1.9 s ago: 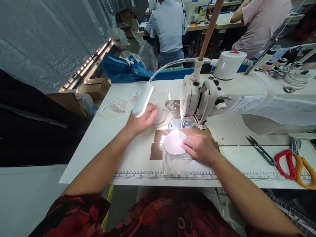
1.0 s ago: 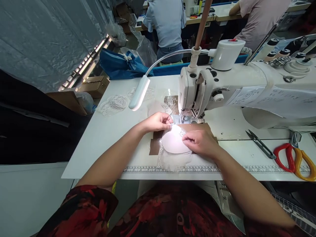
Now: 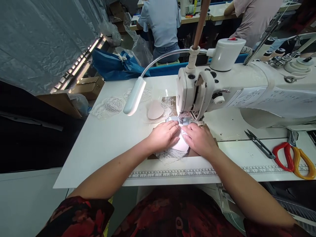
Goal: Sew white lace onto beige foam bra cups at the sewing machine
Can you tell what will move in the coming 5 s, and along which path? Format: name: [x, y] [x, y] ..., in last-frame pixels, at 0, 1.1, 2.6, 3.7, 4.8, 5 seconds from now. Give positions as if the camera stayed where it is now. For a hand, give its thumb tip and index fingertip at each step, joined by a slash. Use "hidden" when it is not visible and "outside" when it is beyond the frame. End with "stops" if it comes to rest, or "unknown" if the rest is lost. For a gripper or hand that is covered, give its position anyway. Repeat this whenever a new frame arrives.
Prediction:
beige foam bra cup with white lace: [178, 142] [171, 136] [170, 135] [170, 133] [170, 131] [171, 130]
left hand: [178, 138]/[180, 128] [178, 138]/[180, 132] [177, 135]/[180, 130] [177, 135]/[181, 128] [175, 132]/[180, 130] [175, 131]/[180, 129]

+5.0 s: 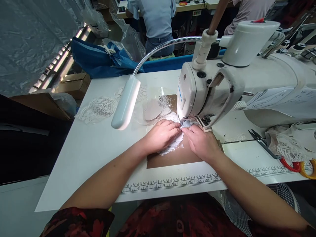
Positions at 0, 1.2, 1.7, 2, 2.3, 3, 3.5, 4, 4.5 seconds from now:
beige foam bra cup with white lace: [171, 133] [169, 128] [168, 127] [168, 127] [169, 127] stops
left hand: [176, 135]/[181, 132] [175, 138]/[178, 129] [173, 133]/[170, 136] [173, 133]/[167, 138] [176, 143]/[181, 136] [176, 141]/[181, 137] [175, 144]/[180, 142] stops
right hand: [192, 135]/[183, 131] [193, 135]/[183, 130] [193, 137]/[181, 131] [191, 138]/[180, 133] [192, 139]/[181, 135] [192, 138]/[181, 136] [191, 144]/[180, 145] stops

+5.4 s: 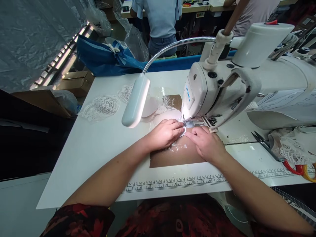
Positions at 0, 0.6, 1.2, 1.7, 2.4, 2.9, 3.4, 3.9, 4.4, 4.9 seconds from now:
beige foam bra cup with white lace: [171, 120] [169, 119] [173, 133] [172, 131] [171, 131] [173, 134] [173, 130] [170, 126] [168, 122] [170, 121]
left hand: [181, 134]/[186, 130] [180, 130]/[183, 125] [181, 150]/[175, 136] [180, 138]/[175, 143] [184, 139]/[173, 145] [182, 145]/[185, 137] [182, 142]/[184, 132] [178, 135]/[182, 128] [176, 130]/[179, 123] [178, 132]/[176, 119]
right hand: [197, 139]/[186, 134] [198, 137]/[186, 130] [197, 135]/[190, 129] [192, 138]/[184, 135] [186, 138]/[185, 141] [190, 146]/[189, 148] [190, 143]/[188, 145] [190, 141]/[186, 139] [188, 139]/[184, 134] [190, 142]/[185, 134]

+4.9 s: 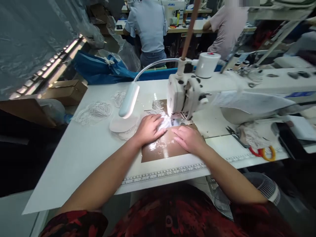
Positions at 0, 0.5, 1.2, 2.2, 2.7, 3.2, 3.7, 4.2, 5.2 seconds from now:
beige foam bra cup with white lace: [159, 121] [166, 132] [164, 150] [160, 161] [161, 160] [161, 160] [161, 160] [166, 161] [168, 162]
black thread snips: [236, 137] [235, 132] [220, 143] [184, 156] [183, 145] [182, 146] [180, 142] [183, 144] [185, 146]
left hand: [166, 130]/[164, 120] [165, 140]/[169, 140] [169, 142]/[167, 137] [165, 152]/[165, 154] [172, 149]/[174, 148] [172, 147]/[174, 146] [174, 148]/[175, 149] [162, 150]/[169, 139] [170, 152]/[169, 152]
right hand: [176, 138]/[172, 132] [239, 139]/[232, 132] [219, 142]/[213, 138] [180, 153]/[178, 156] [180, 145]/[177, 140] [178, 150]/[175, 144] [175, 147]/[174, 140] [174, 152]/[176, 148] [180, 147]/[176, 141]

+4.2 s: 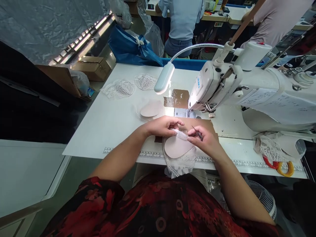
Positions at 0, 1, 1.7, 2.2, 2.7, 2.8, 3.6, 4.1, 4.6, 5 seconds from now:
beige foam bra cup with white lace: [177, 145] [180, 146] [181, 145] [181, 143] [182, 131] [183, 128] [183, 130] [179, 126] stops
black thread snips: [198, 134] [199, 135] [195, 136] [194, 135] [203, 126] [197, 126] [191, 127] stops
left hand: [177, 134]/[184, 127] [186, 136]/[182, 138] [186, 136]/[184, 136] [185, 133]/[183, 132] [182, 119]/[185, 116] [182, 118]/[186, 116] [184, 124]/[188, 119] [182, 121]/[187, 118] [185, 125]/[188, 120] [185, 125]/[188, 120]
right hand: [187, 139]/[188, 136] [195, 135]/[190, 130] [187, 137]/[187, 132] [187, 136]/[188, 138] [195, 126]/[198, 130] [195, 126]/[191, 126] [193, 127]/[186, 120] stops

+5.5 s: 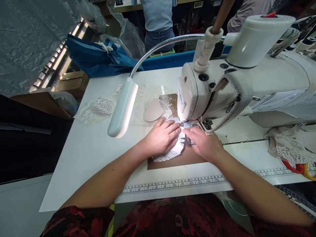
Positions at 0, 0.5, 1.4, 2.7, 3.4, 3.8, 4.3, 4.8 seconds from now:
beige foam bra cup with white lace: [171, 142] [170, 140] [170, 138] [191, 172] [190, 178] stops
beige foam bra cup with white lace: [154, 111] [154, 111] [154, 111] [156, 134] [169, 143] [167, 144] [166, 144] [166, 148]
black thread snips: [187, 141] [187, 143] [188, 141] [198, 162] [180, 143] [181, 148] [180, 145] [174, 142]
left hand: [178, 138]/[182, 130] [177, 137]/[182, 132] [176, 135]/[181, 129] [160, 131]/[158, 131] [159, 151]/[164, 134] [157, 152]/[158, 145] [157, 149]/[162, 146] [164, 150]/[169, 149]
right hand: [193, 139]/[182, 130] [192, 140]/[182, 133] [191, 139]/[183, 131] [202, 159]/[197, 165] [171, 147]/[170, 147] [171, 151]/[173, 150] [173, 148]/[178, 148] [172, 148]/[171, 141]

